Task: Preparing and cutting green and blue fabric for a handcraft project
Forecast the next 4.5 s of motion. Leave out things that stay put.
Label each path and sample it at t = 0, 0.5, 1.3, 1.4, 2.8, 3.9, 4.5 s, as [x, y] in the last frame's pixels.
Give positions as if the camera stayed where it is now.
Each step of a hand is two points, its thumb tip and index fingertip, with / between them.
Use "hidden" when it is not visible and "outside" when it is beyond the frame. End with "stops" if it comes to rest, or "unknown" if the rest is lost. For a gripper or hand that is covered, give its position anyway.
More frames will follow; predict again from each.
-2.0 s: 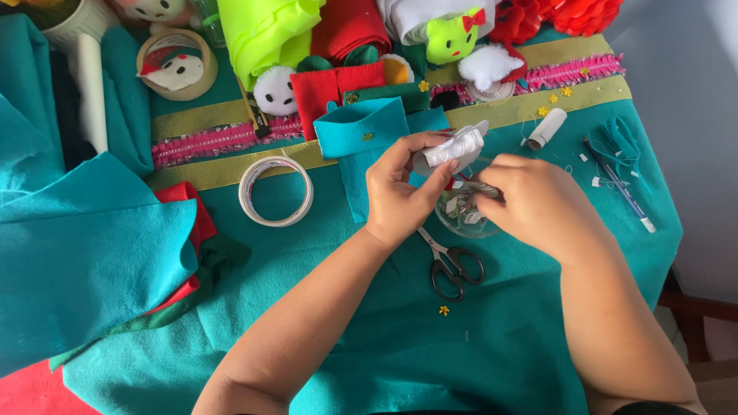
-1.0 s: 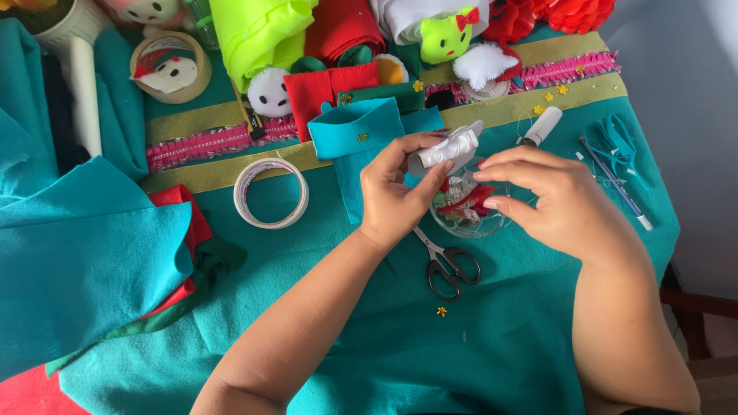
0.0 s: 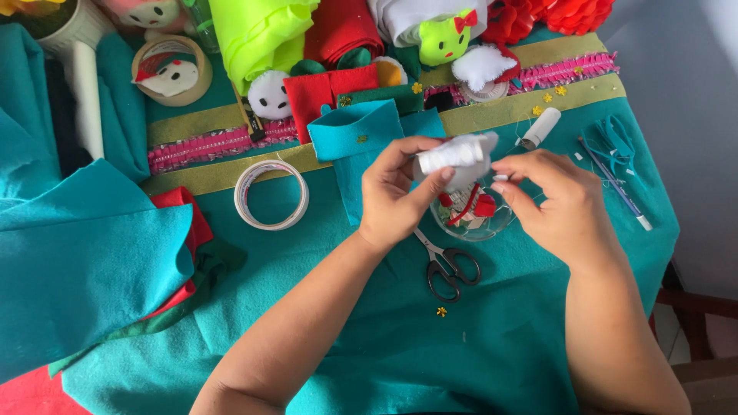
white thread spool with white felt piece: [455, 157] [469, 184] [464, 180] [465, 179] [477, 180] [574, 22] [572, 13]
clear glass cup: [473, 206] [473, 206] [471, 216] [472, 216] [480, 213] [572, 49] [574, 37]
bunch of red and silver craft scraps: [474, 205] [474, 205] [478, 210] [479, 210] [475, 216] [574, 60] hidden
left hand: [450, 173]/[439, 146] [470, 192]/[460, 169] [470, 201]/[465, 160] [469, 202]/[466, 161] [466, 189]/[474, 148] [475, 203]/[467, 187] [476, 204]/[469, 193]
right hand: [496, 187]/[496, 168] [510, 181]/[511, 180] [502, 189]/[499, 194] [501, 189]/[498, 194] [494, 212]/[501, 194] [595, 56]/[601, 53] [499, 84]/[498, 47]

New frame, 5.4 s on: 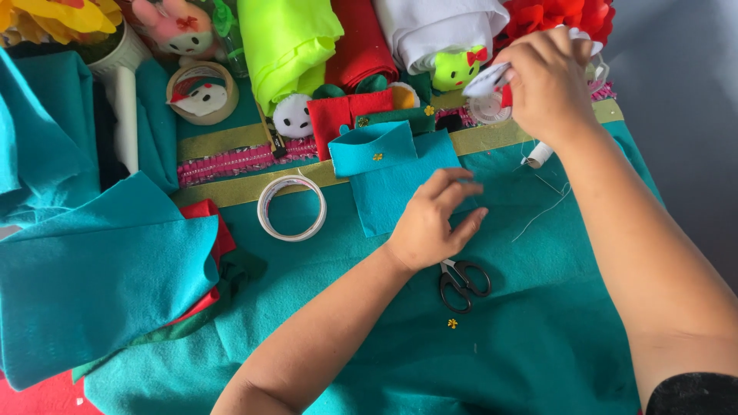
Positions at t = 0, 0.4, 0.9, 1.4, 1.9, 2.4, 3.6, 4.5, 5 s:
white felt cat head: [488, 80] [468, 172] [467, 184] [465, 181] [460, 180] [474, 194] [479, 198] [467, 186] [467, 186]
neon green felt cat head with red bow: [457, 69] [457, 69] [455, 72] [523, 138] [482, 187] [491, 206] [499, 210] [488, 196] [488, 196]
round white pin wheel: [489, 107] [489, 107] [489, 107] [489, 107] [489, 107] [488, 105] [586, 55] stops
left hand: [484, 211]/[475, 187] [461, 186]/[448, 164] [460, 193]/[450, 159] [461, 196]/[454, 174] [478, 205]/[451, 173] [481, 227]/[478, 168] [490, 230]/[486, 181] [478, 215]/[470, 172] [483, 212]/[472, 173]
right hand: [511, 75]/[501, 68] [471, 100]/[457, 99] [478, 59]/[483, 54] [570, 107]/[552, 105] [503, 139]/[500, 138] [484, 119]/[489, 88] [529, 79]/[525, 70] [488, 128]/[487, 118] [498, 115]/[496, 113]

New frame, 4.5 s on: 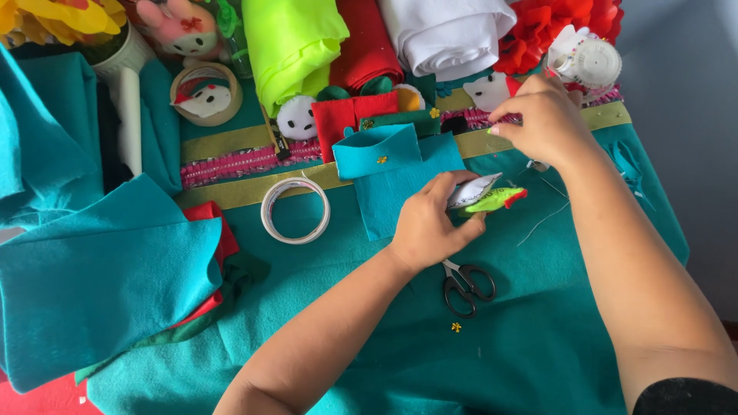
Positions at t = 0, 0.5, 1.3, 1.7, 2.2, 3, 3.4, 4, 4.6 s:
white felt cat head: [473, 190] [473, 190] [476, 195] [473, 191] [466, 177] [470, 76] [476, 70] stops
neon green felt cat head with red bow: [495, 201] [494, 200] [498, 206] [494, 201] [490, 186] [490, 86] [484, 93] stops
small green-headed pin: [490, 131] [488, 144] [489, 108] [490, 92] hidden hidden hidden hidden hidden
left hand: [484, 219]/[476, 175] [489, 216]/[478, 177] [487, 223]/[481, 180] [487, 218]/[476, 177] [485, 205]/[465, 162] [478, 198]/[457, 153] [480, 201]/[469, 168] stops
right hand: [493, 130]/[493, 121] [504, 117]/[502, 115] [499, 106]/[502, 110] [499, 82]/[492, 87] [499, 197]/[469, 157] [502, 75]/[503, 63] [483, 97]/[503, 51] [485, 91]/[498, 52] [489, 77]/[489, 59]

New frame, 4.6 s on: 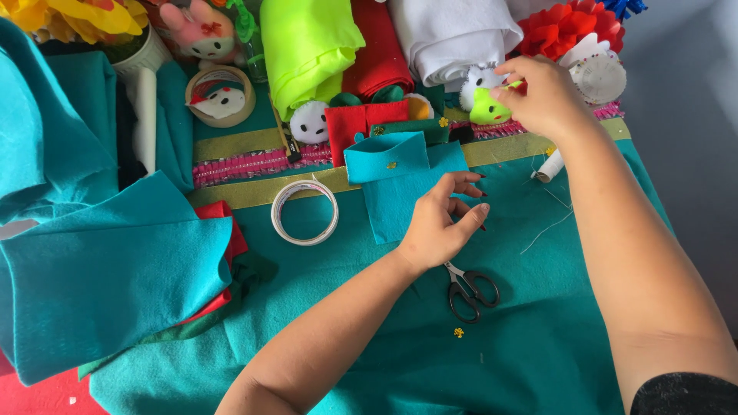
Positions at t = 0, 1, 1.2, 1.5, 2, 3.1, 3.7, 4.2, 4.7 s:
teal felt pouch with gold flower: [386, 158] [386, 158] [386, 158] [386, 158] [386, 158] [411, 137] [430, 163] [434, 173] [433, 172]
small teal felt flower: hidden hidden hidden hidden hidden [479, 147] [473, 154] [446, 166] [448, 169]
left hand: [486, 207]/[479, 180] [488, 208]/[481, 181] [487, 208]/[479, 182] [487, 208]/[480, 182] [475, 200]/[477, 187] [398, 160]/[394, 155] [412, 162]/[413, 157] [419, 162]/[425, 158] [430, 173]/[427, 165]
right hand: [496, 90]/[496, 72] [465, 90]/[471, 81] [452, 108]/[451, 99] [458, 103]/[454, 105] [456, 87]/[464, 89] [503, 146]/[502, 147] [483, 154]/[489, 144] [458, 162]/[462, 159] [459, 164]/[464, 163]

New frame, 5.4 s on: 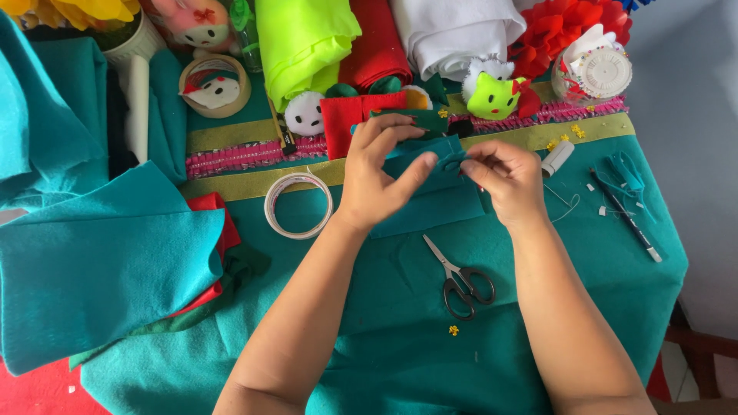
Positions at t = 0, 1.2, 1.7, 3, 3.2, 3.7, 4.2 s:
small teal felt flower: [447, 160] [425, 146] [428, 145] [446, 161] stops
black-handled scissors: [457, 277] [464, 281] [462, 208] [458, 214] stops
left hand: [436, 155]/[425, 131] [423, 152]/[425, 143] [430, 149]/[429, 142] [452, 173]/[445, 173] [454, 176]/[447, 176] [455, 180]/[446, 185] [452, 175]/[443, 189]
right hand: [456, 161]/[463, 155] [467, 308]/[488, 302] [445, 211]/[455, 226] [444, 228]/[442, 229] [443, 227]/[442, 227] [443, 229]/[443, 230] [443, 229]/[445, 236]

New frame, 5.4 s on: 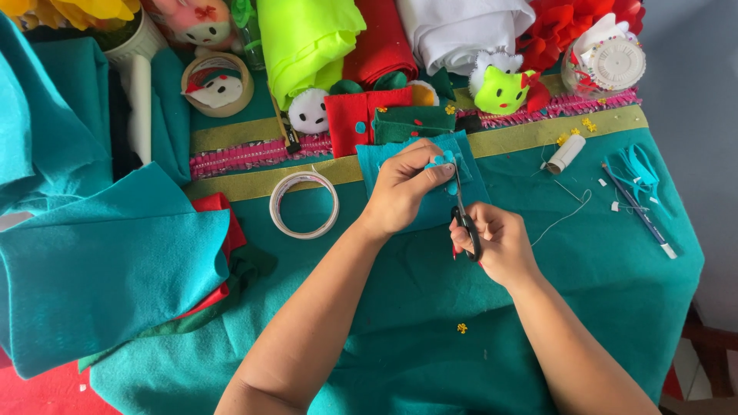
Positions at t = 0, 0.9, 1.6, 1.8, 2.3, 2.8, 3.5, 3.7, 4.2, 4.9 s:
small teal felt flower: [444, 165] [452, 160] [452, 165] [452, 166] [452, 167] [452, 164] [445, 159] [451, 166] [471, 194] [438, 141]
black-handled scissors: [462, 214] [487, 209] [493, 214] [491, 213] [489, 214] [487, 213] [471, 255] [459, 261] stops
left hand: [454, 166]/[442, 186] [466, 168]/[459, 176] [452, 178]/[452, 173] [455, 177]/[454, 175] [455, 178]/[455, 175] [454, 175]/[454, 172] [448, 171]/[448, 155] [456, 175]/[462, 165] [472, 196]/[472, 190] [440, 149]/[431, 125]
right hand: [446, 228]/[459, 241] [460, 224]/[477, 226] [480, 244]/[502, 238] [480, 241]/[496, 236] [475, 238]/[493, 236] [464, 234]/[479, 237] [486, 280]/[497, 262] [480, 280]/[477, 267] [482, 195]/[482, 193] [489, 175]/[488, 174]

